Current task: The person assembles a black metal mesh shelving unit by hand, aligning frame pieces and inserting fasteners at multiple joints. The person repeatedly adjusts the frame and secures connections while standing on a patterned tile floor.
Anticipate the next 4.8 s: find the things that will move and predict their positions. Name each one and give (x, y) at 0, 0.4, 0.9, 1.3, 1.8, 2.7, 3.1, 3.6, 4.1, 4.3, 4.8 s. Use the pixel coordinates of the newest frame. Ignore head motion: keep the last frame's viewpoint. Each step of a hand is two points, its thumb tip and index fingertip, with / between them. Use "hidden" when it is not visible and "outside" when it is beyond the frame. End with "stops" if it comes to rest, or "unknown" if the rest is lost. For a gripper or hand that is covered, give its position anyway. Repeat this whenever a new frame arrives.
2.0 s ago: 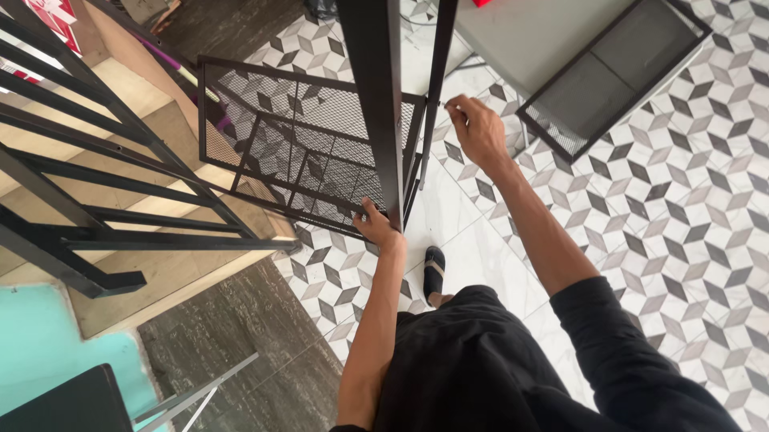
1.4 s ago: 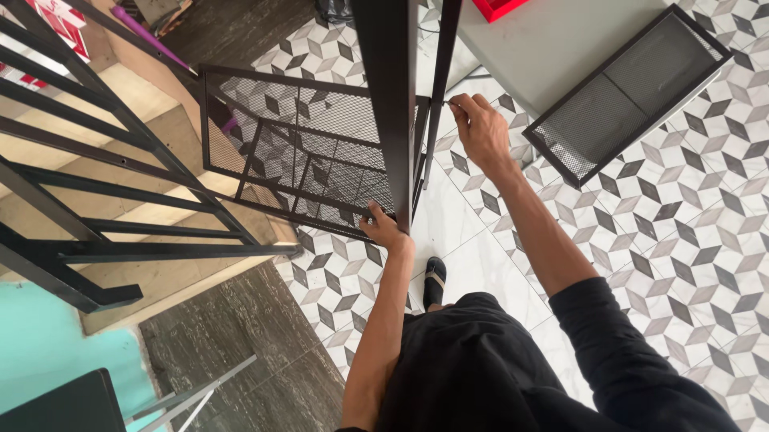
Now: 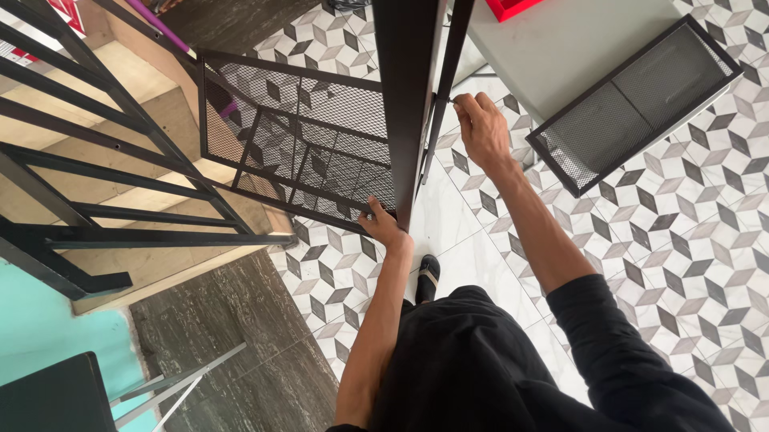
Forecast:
small metal hex key: (453, 101) (457, 95) (470, 102) (479, 75) (466, 74) (469, 96) (463, 94) (456, 97) (458, 98) (453, 100) (454, 108)
right hand: (457, 107)/(458, 106) (453, 101)/(458, 109) (459, 104)/(469, 115) (478, 74)/(475, 77) (466, 71)/(463, 73) (463, 86)/(469, 82) (463, 77)/(464, 85) (460, 78)/(460, 93) (455, 101)/(460, 91) (455, 99)/(458, 109) (450, 117)/(456, 110)

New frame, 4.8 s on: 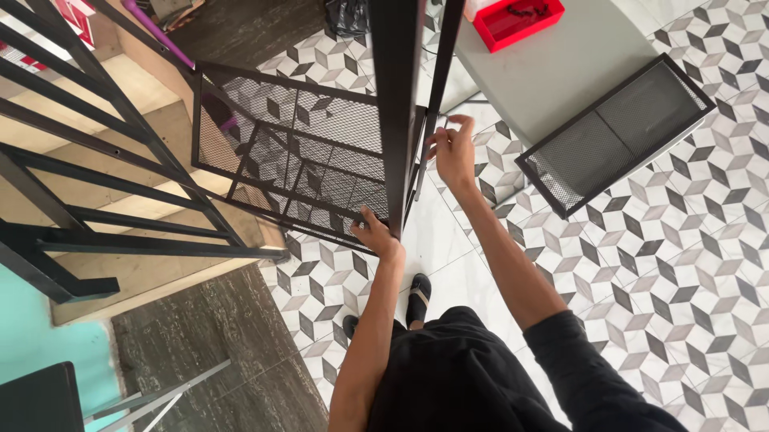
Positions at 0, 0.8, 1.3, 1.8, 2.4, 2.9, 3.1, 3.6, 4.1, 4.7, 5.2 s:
small metal hex key: (446, 124) (455, 108) (448, 111) (443, 126) (446, 122) (451, 119) (450, 120) (451, 130) (451, 134) (455, 127) (457, 122)
right hand: (442, 132)/(448, 126) (457, 88)/(450, 95) (447, 118)/(452, 105) (454, 119)/(439, 124) (453, 127)/(450, 123) (453, 103)/(450, 108) (459, 116)/(452, 117) (450, 126)/(445, 150) (452, 147)/(449, 126) (499, 72)/(486, 102) (472, 122)/(460, 123)

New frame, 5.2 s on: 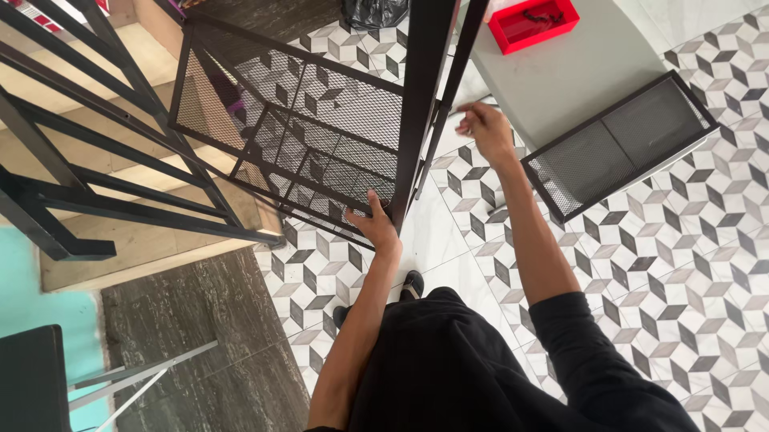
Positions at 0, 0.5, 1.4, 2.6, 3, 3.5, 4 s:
black metal mesh shelving unit: (315, 124) (317, 121) (312, 120) (314, 120) (318, 124) (295, 137) (288, 133)
small metal hex key: (458, 113) (478, 106) (457, 105) (468, 99) (470, 124) (455, 154) (446, 148)
left hand: (370, 193)/(352, 203) (372, 192)/(353, 200) (371, 191)/(354, 198) (368, 192)/(351, 201) (366, 201)/(349, 207) (338, 218)/(322, 218) (333, 215)/(319, 215)
right hand: (472, 113)/(461, 114) (471, 99)/(464, 99) (467, 106)/(457, 104) (461, 108)/(461, 96) (464, 123)/(461, 115) (446, 154)/(446, 152) (435, 151)/(436, 150)

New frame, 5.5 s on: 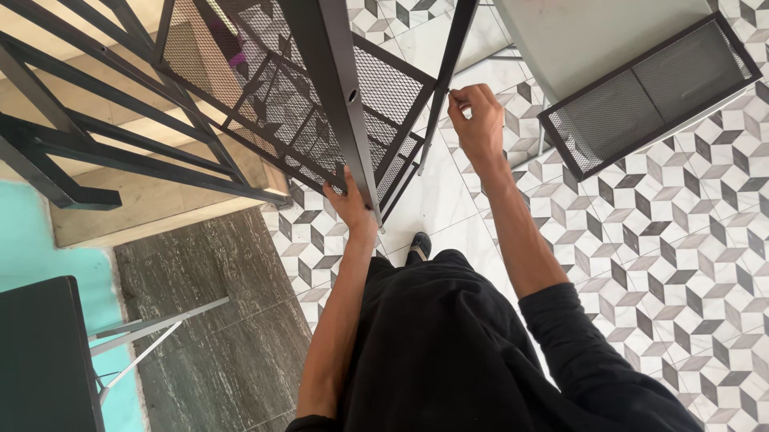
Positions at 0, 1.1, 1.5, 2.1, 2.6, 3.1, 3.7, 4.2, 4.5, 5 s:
small metal hex key: (458, 98) (462, 83) (457, 85) (448, 98) (446, 102) (451, 100) (450, 95) (456, 98) stops
right hand: (452, 100)/(455, 96) (451, 89)/(453, 92) (449, 93)/(453, 96) (455, 101)/(455, 123) (450, 106)/(461, 119) (455, 106)/(464, 115) (460, 98)/(467, 131) (471, 97)/(464, 135) (471, 95)/(466, 136) (475, 90)/(470, 127)

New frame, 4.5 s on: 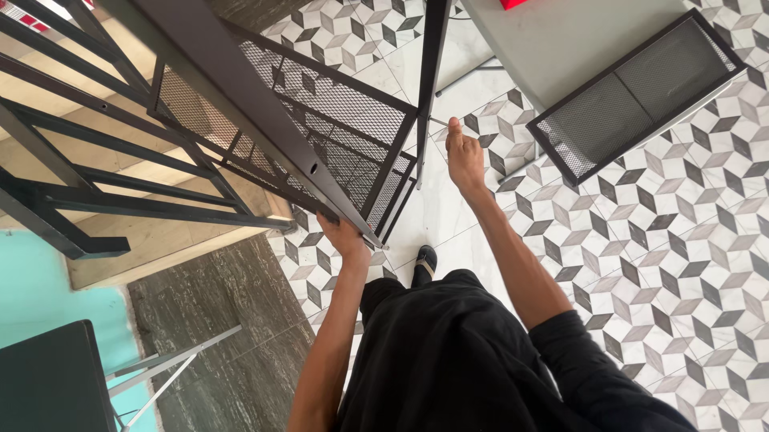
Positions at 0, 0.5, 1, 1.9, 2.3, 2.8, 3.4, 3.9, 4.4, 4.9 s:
small metal hex key: (441, 122) (443, 119) (443, 117) (453, 114) (454, 108) (450, 108) (447, 101) (440, 105) (437, 107) (457, 125)
left hand: (341, 203)/(326, 197) (335, 200)/(329, 199) (339, 201)/(334, 201) (340, 202)/(338, 203) (342, 202)/(339, 204) (342, 205)/(340, 206) (347, 213)/(345, 213) (346, 214)/(344, 211) (341, 217)/(334, 215) (356, 223)/(350, 217)
right hand: (455, 118)/(454, 157) (459, 112)/(457, 148) (458, 112)/(460, 142) (458, 125)/(455, 124) (450, 120)/(449, 118) (442, 118)/(445, 115) (440, 110)/(441, 111) (445, 95)/(437, 111) (448, 89)/(439, 108) (466, 111)/(461, 110)

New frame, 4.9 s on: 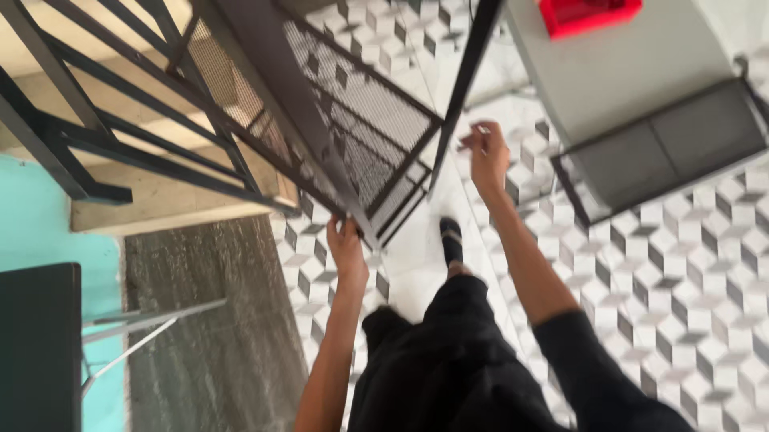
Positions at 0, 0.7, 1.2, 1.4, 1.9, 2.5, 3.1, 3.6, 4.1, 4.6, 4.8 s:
black metal mesh shelving unit: (312, 102) (336, 119) (343, 118) (340, 118) (346, 115) (345, 111) (332, 108) (320, 112) (311, 131) (331, 149) (333, 160)
small metal hex key: (466, 137) (472, 142) (480, 121) (469, 119) (468, 115) (465, 116) (464, 111) hidden hidden hidden (441, 161)
left hand: (350, 215)/(345, 208) (349, 206)/(351, 204) (342, 201)/(345, 202) (337, 199)/(342, 201) (348, 197)/(348, 200) (349, 199)/(349, 200) (348, 199)/(354, 203) (360, 204)/(360, 198) (352, 212)/(350, 205) (333, 219)/(335, 213) (323, 244)/(328, 234)
right hand: (478, 125)/(473, 122) (471, 142)/(472, 134) (484, 130)/(481, 124) (479, 122)/(477, 117) (474, 116)/(469, 115) (472, 116)/(468, 118) (464, 112)/(462, 126) (475, 112)/(462, 136) (455, 116)/(458, 141) (439, 128)/(450, 150) (446, 159)/(466, 163)

